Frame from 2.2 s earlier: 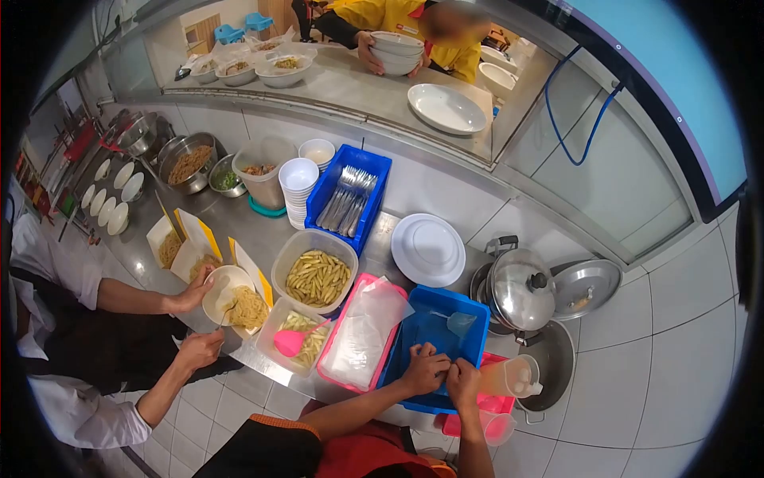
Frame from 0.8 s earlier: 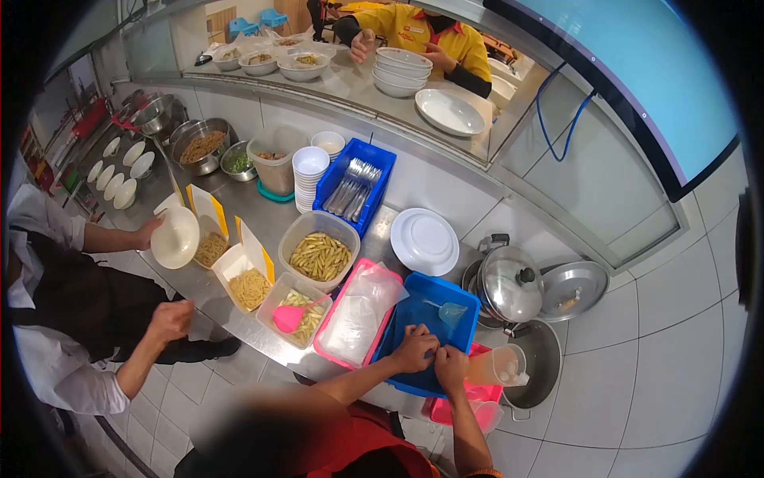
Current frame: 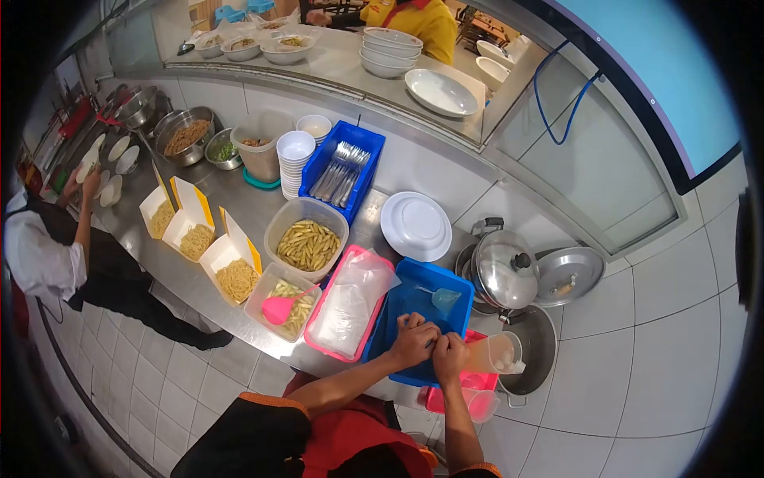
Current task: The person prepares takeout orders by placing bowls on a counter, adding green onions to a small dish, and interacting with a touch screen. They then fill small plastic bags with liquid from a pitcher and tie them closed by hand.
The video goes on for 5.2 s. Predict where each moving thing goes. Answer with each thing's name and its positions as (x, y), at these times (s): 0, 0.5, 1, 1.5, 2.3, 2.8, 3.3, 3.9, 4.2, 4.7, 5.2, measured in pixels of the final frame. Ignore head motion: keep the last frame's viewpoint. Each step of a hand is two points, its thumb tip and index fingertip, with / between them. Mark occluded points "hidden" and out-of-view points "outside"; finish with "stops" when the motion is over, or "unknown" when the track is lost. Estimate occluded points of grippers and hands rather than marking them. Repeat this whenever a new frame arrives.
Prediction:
small clear plastic bag of liquid: (444, 300) (444, 300) (444, 300) (444, 300) (444, 300) (444, 300) (444, 300) (444, 300) (444, 300) (444, 299) (425, 288)
small clear plastic bag of liquid: hidden hidden hidden hidden hidden hidden (450, 320) (462, 299) (441, 302) (433, 336) (441, 301)
left hand: (435, 342)/(433, 341) (425, 338)/(424, 338) (425, 343)/(424, 339) (424, 346)/(419, 343) (425, 343)/(421, 340) (428, 340)/(422, 340) (381, 389)/(389, 376) (269, 420)/(270, 407) (322, 366)/(329, 356) (415, 294)/(417, 291) (439, 264)/(438, 256)
right hand: (445, 336)/(442, 344) (433, 337)/(436, 339) (429, 337)/(434, 343) (437, 332)/(436, 343) (432, 337)/(432, 342) (438, 333)/(434, 340) (474, 311)/(469, 322) (486, 292)/(481, 303) (468, 301)/(463, 311) (457, 333)/(449, 341) (455, 288)/(462, 281)

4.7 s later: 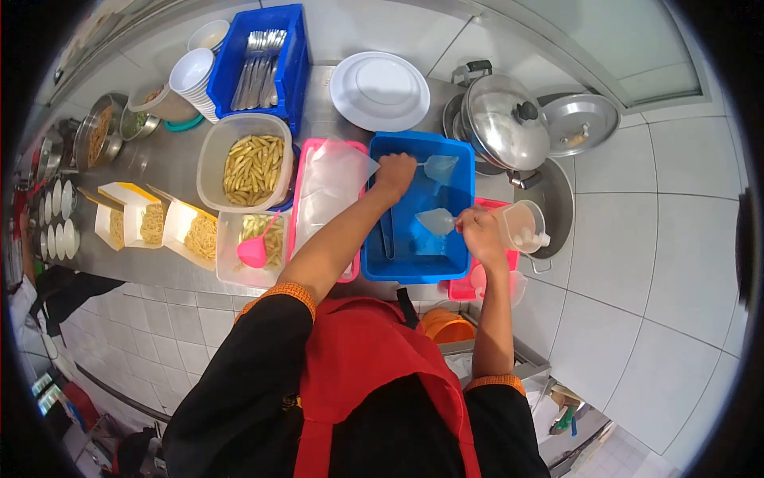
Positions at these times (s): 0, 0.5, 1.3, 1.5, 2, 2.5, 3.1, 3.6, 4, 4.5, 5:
small clear plastic bag of liquid: (439, 168) (410, 169) stops
small clear plastic bag of liquid: (437, 221) (434, 176) (428, 180) stops
small clear plastic bag of liquid: hidden hidden (321, 210) (313, 201) (386, 163) (402, 232) (414, 194) (422, 198) (440, 229) (457, 246) (468, 225)
left hand: (403, 171)/(404, 167) (421, 134)/(417, 124) (285, 279)/(288, 254) (297, 263)/(289, 233) (335, 159)/(337, 155) (393, 215)/(395, 179) (394, 185)/(379, 155) (411, 191)/(417, 210) (424, 214)/(426, 237) (449, 244)/(456, 237) (459, 216)/(468, 216)
right hand: (465, 215)/(457, 225) (449, 159)/(456, 147) (340, 212)/(336, 202) (331, 186)/(323, 172) (425, 156)/(436, 127) (418, 229)/(408, 205) (429, 189)/(431, 184) (441, 194)/(443, 190) (458, 240)/(452, 200) (461, 258)/(462, 251) (546, 237)/(543, 233)

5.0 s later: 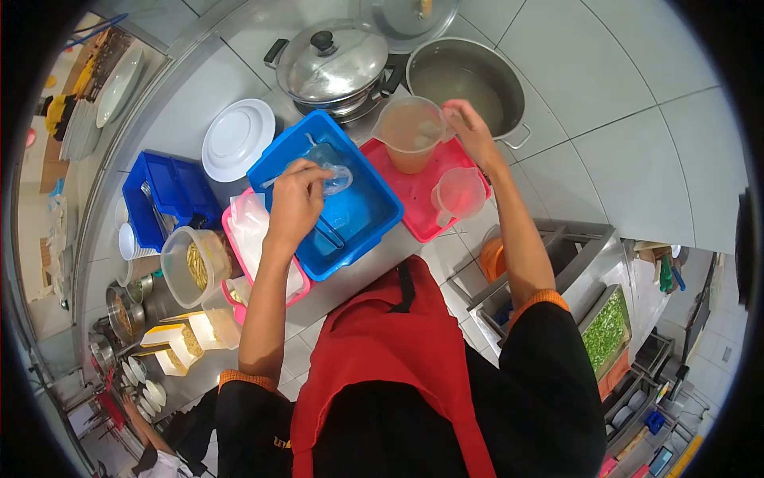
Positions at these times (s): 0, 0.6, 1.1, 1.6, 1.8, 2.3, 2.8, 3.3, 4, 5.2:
small clear plastic bag of liquid: (335, 179) (357, 154) (356, 152) (354, 155) (355, 158) (355, 162) (356, 168) (354, 172) (353, 174) (331, 214)
clear plastic pitcher of broth: (411, 133) (404, 134) (400, 132) (401, 133) (400, 133) (400, 131) (398, 130) (398, 131) (395, 135) (378, 143)
left hand: (319, 180)/(327, 172) (342, 162)/(349, 145) (352, 161)/(353, 143) (349, 165)/(349, 144) (349, 164)/(347, 144) (346, 164)/(343, 144) (342, 166)/(340, 146) (341, 167)/(340, 145) (342, 168)/(341, 145) (325, 201)/(325, 181)
right hand: (448, 112)/(448, 110) (437, 112)/(443, 126) (430, 109)/(444, 122) (423, 112)/(434, 122) (421, 110)/(431, 119) (418, 105)/(434, 116) (416, 105)/(429, 111) (415, 106)/(428, 112) (413, 111)/(425, 118) (328, 188)/(328, 181)

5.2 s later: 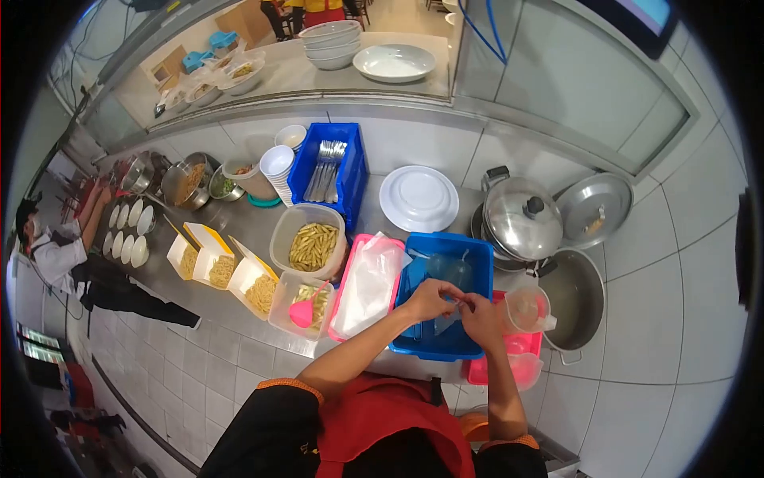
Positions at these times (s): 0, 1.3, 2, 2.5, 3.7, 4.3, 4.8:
small clear plastic bag of liquid: (446, 319) (456, 312) (457, 305) (458, 290) (444, 202) (426, 233) (431, 253)
left hand: (453, 309)/(463, 296) (469, 303)/(463, 296) (458, 282)/(458, 282) (462, 270)/(463, 262) (457, 157)/(457, 143) (448, 201)/(444, 203) (431, 212)/(440, 205)
right hand: (462, 303)/(463, 297) (473, 304)/(469, 306) (480, 304)/(480, 305) (473, 278)/(477, 272) (493, 156)/(463, 133) (464, 226)/(464, 211) (474, 235)/(465, 215)

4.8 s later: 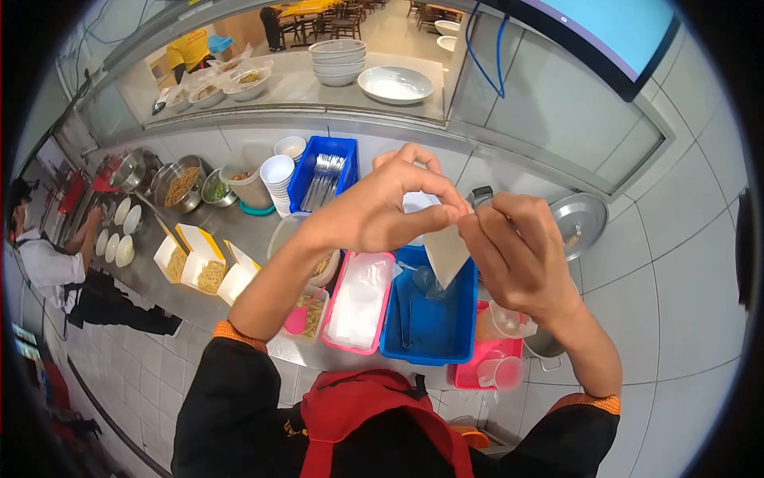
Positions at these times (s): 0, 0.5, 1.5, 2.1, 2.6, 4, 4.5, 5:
small clear plastic bag of liquid: (446, 252) (409, 285) (392, 324) (391, 319) (390, 324) (395, 326) (414, 329) (429, 332)
left hand: (448, 219)/(453, 214) (419, 270)/(419, 252) (392, 306)/(392, 302) (394, 311)/(392, 310) (393, 310)/(396, 306) (398, 319)/(390, 319) (422, 322)/(416, 321) (413, 339)/(416, 319)
right hand: (481, 238)/(477, 221) (427, 250)/(430, 248) (396, 304)/(400, 288) (396, 307)/(395, 300) (394, 310)/(393, 305) (410, 304)/(410, 319) (425, 308)/(422, 311) (442, 319)/(441, 321)

